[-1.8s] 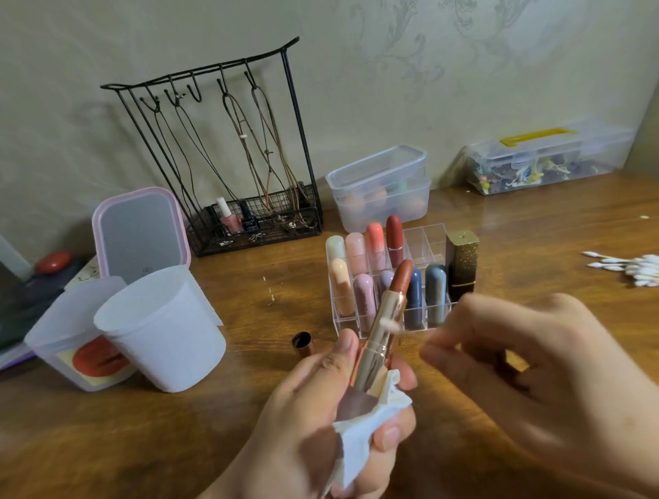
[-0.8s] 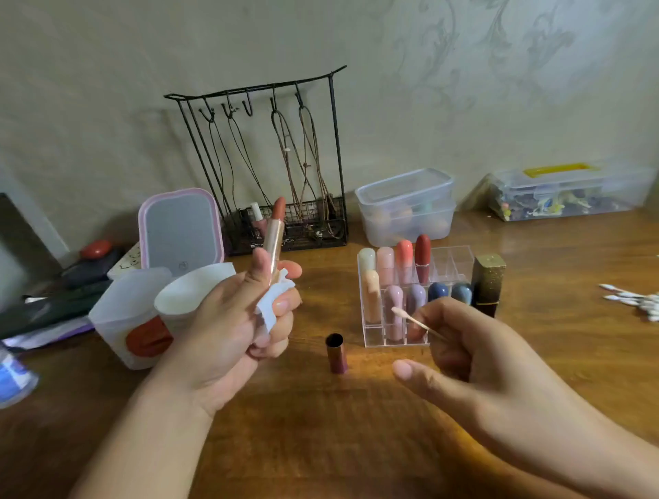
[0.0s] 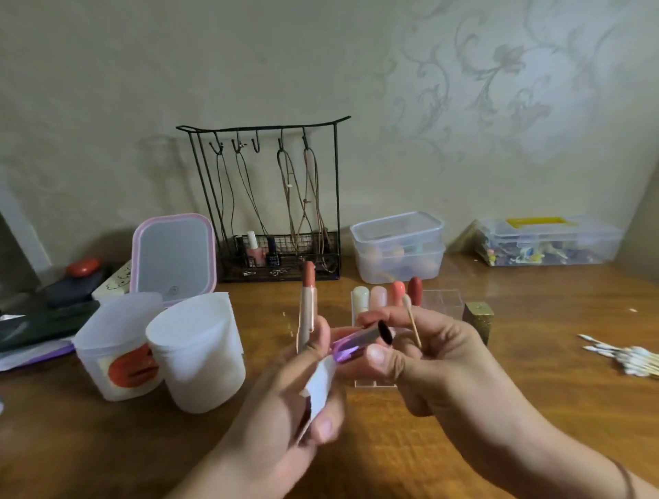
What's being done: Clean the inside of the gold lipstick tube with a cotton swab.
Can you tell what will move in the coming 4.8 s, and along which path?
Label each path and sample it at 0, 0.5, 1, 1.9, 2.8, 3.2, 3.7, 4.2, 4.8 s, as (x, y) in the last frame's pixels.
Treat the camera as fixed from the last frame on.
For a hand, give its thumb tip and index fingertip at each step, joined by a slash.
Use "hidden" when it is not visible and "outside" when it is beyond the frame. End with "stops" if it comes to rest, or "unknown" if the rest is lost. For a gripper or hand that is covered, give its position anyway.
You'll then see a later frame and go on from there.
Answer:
open gold lipstick tube: (307, 314) (324, 322) (315, 321) (326, 324) (324, 321) (318, 317) (313, 317) (327, 322) (313, 316)
purple metallic lipstick cap: (361, 342) (361, 350) (355, 353) (361, 364) (359, 362) (355, 356) (352, 352) (360, 365) (353, 350)
white tissue: (317, 389) (340, 396) (340, 402) (348, 412) (349, 415) (342, 408) (334, 401) (349, 415) (347, 403)
wooden cotton swab: (414, 326) (434, 330) (407, 365) (402, 373) (398, 380) (412, 353) (413, 357) (403, 366) (415, 348)
left hand: (335, 325)/(366, 340) (376, 366)/(376, 353) (363, 357)/(374, 351) (370, 363)/(381, 353) (386, 356)/(376, 348) (364, 357)/(372, 342) (351, 350)/(370, 351) (376, 367)/(381, 355) (371, 361)/(375, 343)
right hand: (356, 358)/(352, 322) (437, 336)/(429, 339) (413, 370)/(416, 388) (407, 381)/(408, 405) (403, 384)/(407, 408) (419, 360)/(420, 380) (423, 365)/(427, 384) (408, 377)/(411, 400) (426, 359)/(420, 390)

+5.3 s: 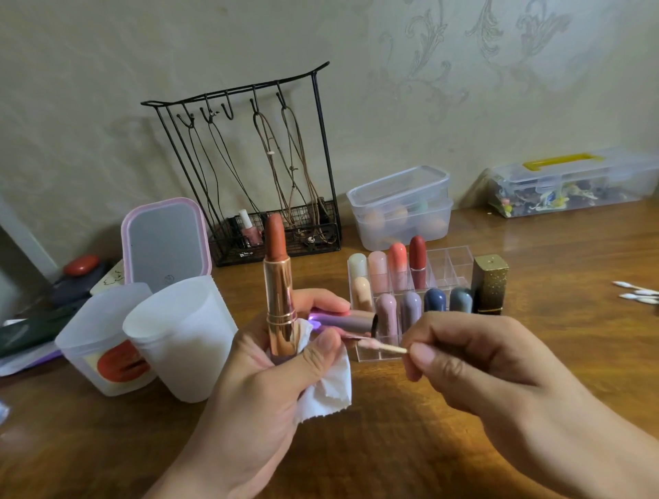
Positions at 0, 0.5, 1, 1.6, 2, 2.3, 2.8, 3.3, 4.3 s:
open gold lipstick tube: (279, 290) (298, 298) (300, 297) (315, 304) (318, 305) (320, 307) (277, 293) (294, 310) (281, 288)
purple metallic lipstick cap: (345, 323) (354, 330) (350, 334) (363, 346) (366, 348) (369, 350) (318, 318) (340, 328) (334, 324)
white tissue: (326, 387) (337, 392) (332, 391) (342, 404) (345, 408) (347, 410) (285, 356) (307, 364) (318, 374)
wooden cotton swab: (394, 349) (396, 336) (385, 358) (392, 364) (400, 350) (398, 345) (395, 336) (394, 338) (379, 355)
left hand: (346, 346)/(355, 312) (366, 343)/(372, 311) (357, 341)/(361, 311) (364, 354)/(370, 321) (365, 359)/(372, 319) (363, 359)/(369, 314) (315, 310)/(334, 301) (328, 331)/(343, 327) (326, 319)/(331, 301)
right hand: (409, 349)/(406, 377) (396, 339)/(410, 361) (399, 371)/(388, 386) (392, 367)/(418, 406) (405, 360)/(415, 394) (405, 366)/(418, 397) (368, 384)/(413, 386) (410, 347)/(403, 348) (395, 373)/(406, 397)

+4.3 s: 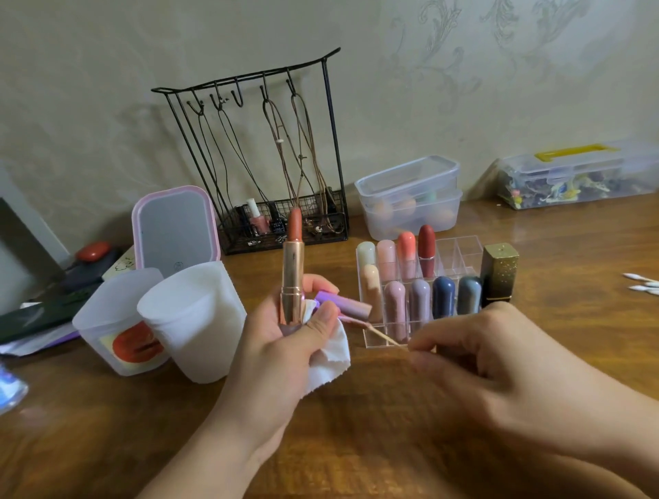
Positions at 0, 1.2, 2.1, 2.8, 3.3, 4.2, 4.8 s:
open gold lipstick tube: (292, 272) (355, 304) (361, 310) (345, 305) (347, 306) (346, 306) (365, 313)
purple metallic lipstick cap: (344, 308) (406, 345) (413, 350) (403, 340) (402, 345) (400, 355) (419, 366)
white tissue: (328, 356) (378, 391) (385, 402) (373, 401) (376, 401) (378, 402) (393, 418)
wooden cotton swab: (388, 339) (427, 390) stops
wooden cotton swab: hidden hidden hidden (487, 348) (476, 353) (439, 381) (455, 376)
left hand: (337, 303)/(341, 286) (418, 375)/(396, 333) (418, 379)/(396, 334) (391, 341)/(405, 331) (396, 345)/(397, 330) (397, 348)/(390, 325) (413, 358)/(400, 327)
right hand: (404, 356)/(415, 380) outside outside (477, 346)/(476, 349) (464, 358)/(456, 358) (457, 390)/(449, 401) (455, 387)/(478, 415)

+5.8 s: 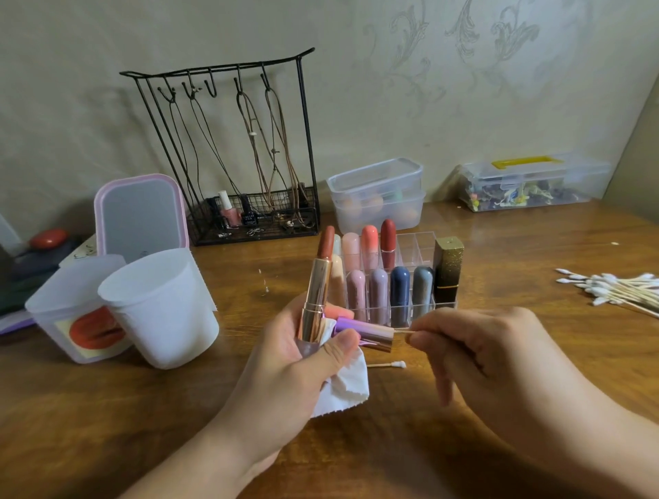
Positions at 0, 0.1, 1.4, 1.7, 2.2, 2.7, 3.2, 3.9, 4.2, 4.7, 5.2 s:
open gold lipstick tube: (316, 289) (314, 289) (315, 289) (316, 288) (305, 279) (300, 278) (328, 293) (319, 291) (297, 278) (310, 286) (321, 291)
purple metallic lipstick cap: (366, 334) (364, 333) (368, 338) (368, 338) (355, 323) (349, 322) (377, 342) (370, 337) (349, 318) (360, 332) (367, 337)
white tissue: (343, 385) (340, 383) (341, 387) (341, 387) (329, 374) (325, 370) (350, 394) (346, 387) (329, 368) (338, 378) (343, 388)
wooden cotton swab: (404, 332) (398, 333) (402, 358) (402, 358) (409, 321) (401, 343) (410, 341) (417, 346) (424, 331) (405, 357) (407, 347)
left hand: (360, 328)/(358, 298) (357, 329)/(355, 304) (367, 341)/(367, 311) (364, 347)/(367, 307) (348, 328)/(349, 302) (343, 323)/(345, 298) (371, 340)/(373, 311) (362, 332)/(354, 307) (339, 318)/(338, 292) (352, 326)/(350, 301) (359, 331)/(360, 305)
right hand: (407, 326)/(403, 348) (415, 340)/(388, 337) (403, 363)/(411, 387) (403, 362)/(414, 390) (429, 326)/(434, 358) (416, 346)/(443, 385) (414, 349)/(419, 377) (434, 342)/(451, 381) (451, 332)/(466, 366) (416, 358)/(440, 394) (407, 350)/(436, 388)

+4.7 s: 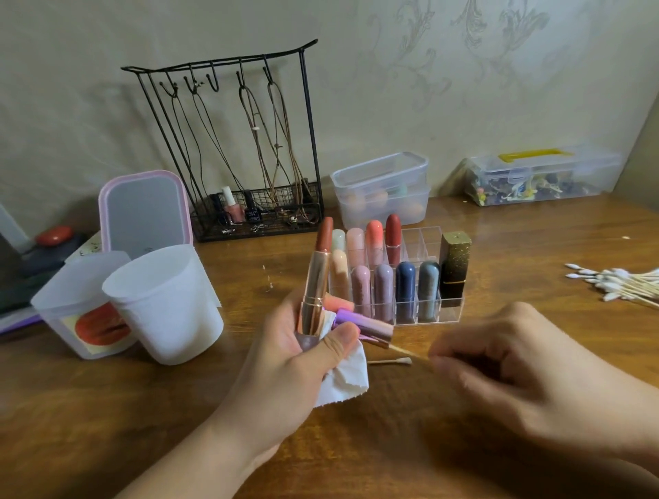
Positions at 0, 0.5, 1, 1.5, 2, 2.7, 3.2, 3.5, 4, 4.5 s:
open gold lipstick tube: (315, 282) (326, 287) (283, 270) (283, 272) (279, 266) (274, 265) (260, 259) (264, 259) (284, 271) (256, 268)
purple metallic lipstick cap: (366, 328) (373, 334) (335, 299) (335, 297) (322, 288) (318, 282) (306, 274) (311, 276) (327, 286) (302, 278)
white tissue: (344, 374) (348, 385) (321, 355) (327, 367) (351, 344) (366, 330) (356, 318) (357, 329) (350, 375) (358, 392)
wooden cotton swab: (412, 354) (413, 344) (399, 353) hidden hidden hidden (395, 355) hidden hidden hidden
left hand: (357, 322)/(355, 297) (365, 327)/(365, 301) (323, 296)/(329, 284) (327, 299)/(333, 291) (314, 286)/(322, 278) (319, 292)/(315, 275) (307, 284)/(305, 268) (313, 286)/(308, 270) (327, 296)/(321, 275) (301, 286)/(301, 277)
right hand: (422, 355)/(447, 391) (413, 347)/(444, 385) (419, 362)/(423, 372) (319, 331)/(356, 372) (365, 294)/(359, 344) (352, 341)/(355, 313) (398, 322)/(374, 289) (353, 325)/(377, 280) (345, 342)/(332, 326) (324, 373)/(321, 351)

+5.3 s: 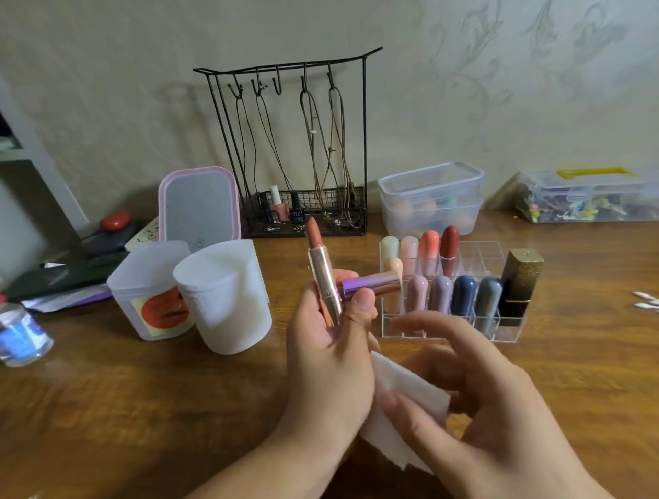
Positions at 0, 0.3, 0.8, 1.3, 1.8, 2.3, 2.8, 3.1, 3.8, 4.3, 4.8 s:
open gold lipstick tube: (323, 273) (331, 279) (334, 276) (338, 276) (341, 281) (339, 279) (342, 282) (350, 279) (366, 285) (375, 287) (389, 294)
purple metallic lipstick cap: (372, 285) (375, 291) (384, 289) (386, 291) (387, 297) (385, 295) (387, 299) (395, 297) (411, 308) (417, 314) (431, 325)
white tissue: (402, 412) (404, 409) (407, 405) (401, 407) (402, 389) (408, 385) (394, 369) (400, 383) (467, 309) (476, 317) (468, 327)
left hand: (370, 292)/(362, 281) (379, 294)/(376, 288) (384, 298)/(377, 287) (386, 294)/(382, 291) (390, 305)/(382, 297) (388, 305)/(381, 294) (388, 300)/(378, 300) (400, 302)/(388, 292) (414, 319)/(406, 299) (418, 323)/(412, 307) (430, 331)/(421, 313)
right hand: (374, 400)/(382, 339) (398, 378)/(386, 354) (383, 388)/(381, 342) (394, 379)/(380, 379) (393, 384)/(377, 362) (398, 387)/(389, 375) (397, 385)/(386, 381) (393, 365)/(389, 373) (460, 320)/(459, 323) (448, 321)/(449, 323) (462, 315)/(454, 333)

